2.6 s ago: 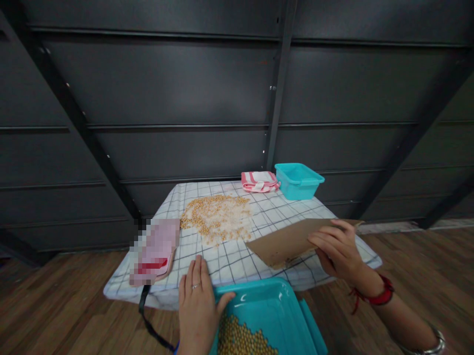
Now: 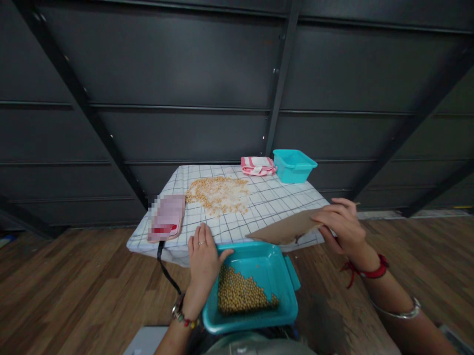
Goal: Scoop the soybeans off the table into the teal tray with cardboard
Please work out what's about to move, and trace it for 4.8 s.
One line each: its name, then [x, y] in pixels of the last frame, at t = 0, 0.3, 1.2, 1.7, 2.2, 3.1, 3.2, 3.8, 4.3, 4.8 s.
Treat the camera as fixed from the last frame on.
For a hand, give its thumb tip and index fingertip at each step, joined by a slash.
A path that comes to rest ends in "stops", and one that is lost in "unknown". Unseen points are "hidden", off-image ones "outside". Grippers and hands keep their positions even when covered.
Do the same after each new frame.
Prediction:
brown cardboard sheet: [296, 226] [288, 201] [281, 205] [281, 207] [285, 227] [274, 210] [275, 213] [280, 214] [279, 203] [275, 221]
right hand: [318, 222]/[309, 221] [297, 200]/[291, 200] [292, 206]/[285, 205] [294, 209]/[286, 209] [305, 228]/[297, 228] [287, 211]/[278, 211] [289, 214]/[279, 214] [294, 215]/[287, 215] [294, 205]/[285, 203] [293, 221]/[285, 222]

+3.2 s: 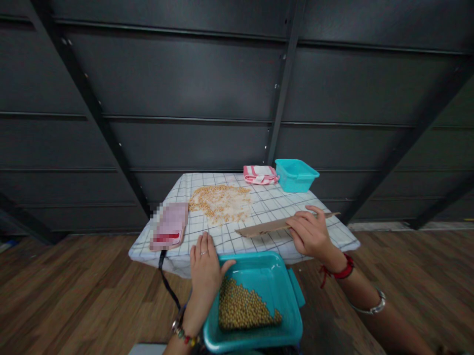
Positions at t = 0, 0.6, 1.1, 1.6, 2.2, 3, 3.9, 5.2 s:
brown cardboard sheet: [280, 225] [285, 226] [284, 215] [280, 233] [284, 219] [278, 222] [261, 208] [260, 213]
right hand: [294, 227]/[284, 226] [299, 227]/[292, 227] [299, 217]/[290, 215] [298, 234]/[290, 234] [296, 220]/[288, 219] [291, 223]/[283, 223] [267, 208]/[259, 207] [269, 214]/[260, 213]

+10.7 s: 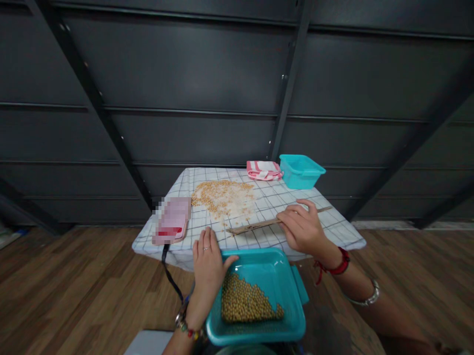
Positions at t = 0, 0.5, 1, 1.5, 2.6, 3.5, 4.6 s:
brown cardboard sheet: [271, 222] [275, 218] [272, 213] [265, 216] [266, 223] [284, 230] [259, 223]
right hand: [284, 220]/[275, 220] [289, 218]/[280, 216] [283, 213]/[274, 213] [277, 218]/[266, 216] [282, 223]/[272, 223] [297, 231]/[290, 230] [274, 221]/[264, 222]

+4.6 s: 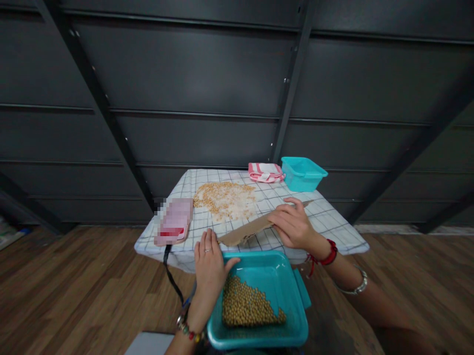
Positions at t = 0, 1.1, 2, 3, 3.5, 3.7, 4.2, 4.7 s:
brown cardboard sheet: [261, 224] [285, 206] [284, 208] [279, 213] [279, 214] [282, 210] [280, 212] [277, 217]
right hand: [276, 223]/[266, 223] [294, 205]/[288, 203] [293, 206]/[286, 205] [289, 211]/[282, 210] [289, 213]/[281, 212] [291, 210]/[284, 209] [290, 212]/[283, 211] [289, 215]/[280, 215]

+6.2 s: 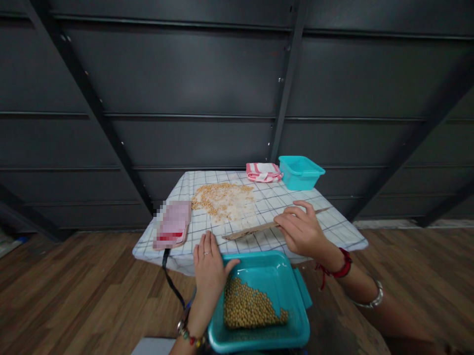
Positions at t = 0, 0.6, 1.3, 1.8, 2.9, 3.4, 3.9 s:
brown cardboard sheet: [270, 226] [271, 227] [270, 231] [272, 227] [280, 243] [285, 230] [287, 241]
left hand: [239, 257]/[213, 233] [239, 256]/[213, 234] [238, 256]/[213, 233] [238, 256]/[213, 232] [228, 252]/[214, 232] [237, 254]/[213, 232] [238, 254]/[214, 234]
right hand: [283, 224]/[272, 224] [286, 224]/[275, 225] [287, 228]/[276, 231] [288, 225]/[278, 227] [303, 242]/[291, 243] [299, 228]/[291, 229] [310, 243]/[296, 242]

